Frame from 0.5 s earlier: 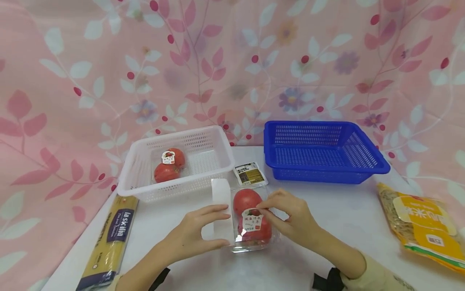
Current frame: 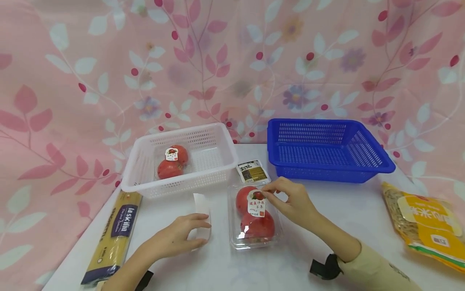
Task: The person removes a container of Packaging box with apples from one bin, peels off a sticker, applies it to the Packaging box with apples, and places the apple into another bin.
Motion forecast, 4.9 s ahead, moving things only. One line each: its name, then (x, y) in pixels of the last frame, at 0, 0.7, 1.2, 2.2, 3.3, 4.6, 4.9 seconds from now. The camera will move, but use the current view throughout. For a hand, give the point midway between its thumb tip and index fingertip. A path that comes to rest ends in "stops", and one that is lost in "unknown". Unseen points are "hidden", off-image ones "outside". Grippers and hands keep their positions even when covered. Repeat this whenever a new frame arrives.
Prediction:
white backing paper strip: (203, 216) (179, 220) stops
left hand: (206, 236) (186, 240) (226, 220) (255, 218) (247, 230) (255, 218) (255, 218)
right hand: (262, 195) (259, 196) (257, 198) (256, 197) (257, 212) stops

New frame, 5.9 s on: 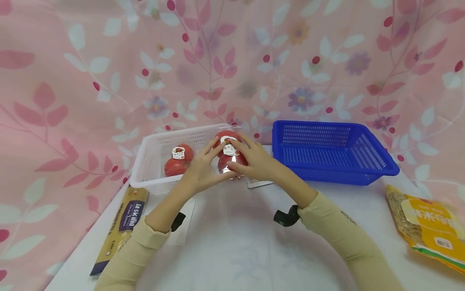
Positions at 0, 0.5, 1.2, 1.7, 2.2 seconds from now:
clear plastic box of red apples: (230, 152) (217, 145) (214, 151) (209, 154) (211, 153)
white printed fruit sticker: (230, 147) (216, 134) (210, 140) (208, 148) (209, 146)
left hand: (229, 158) (214, 142) (210, 147) (210, 157) (210, 155)
right hand: (226, 152) (213, 136) (213, 143) (209, 151) (210, 151)

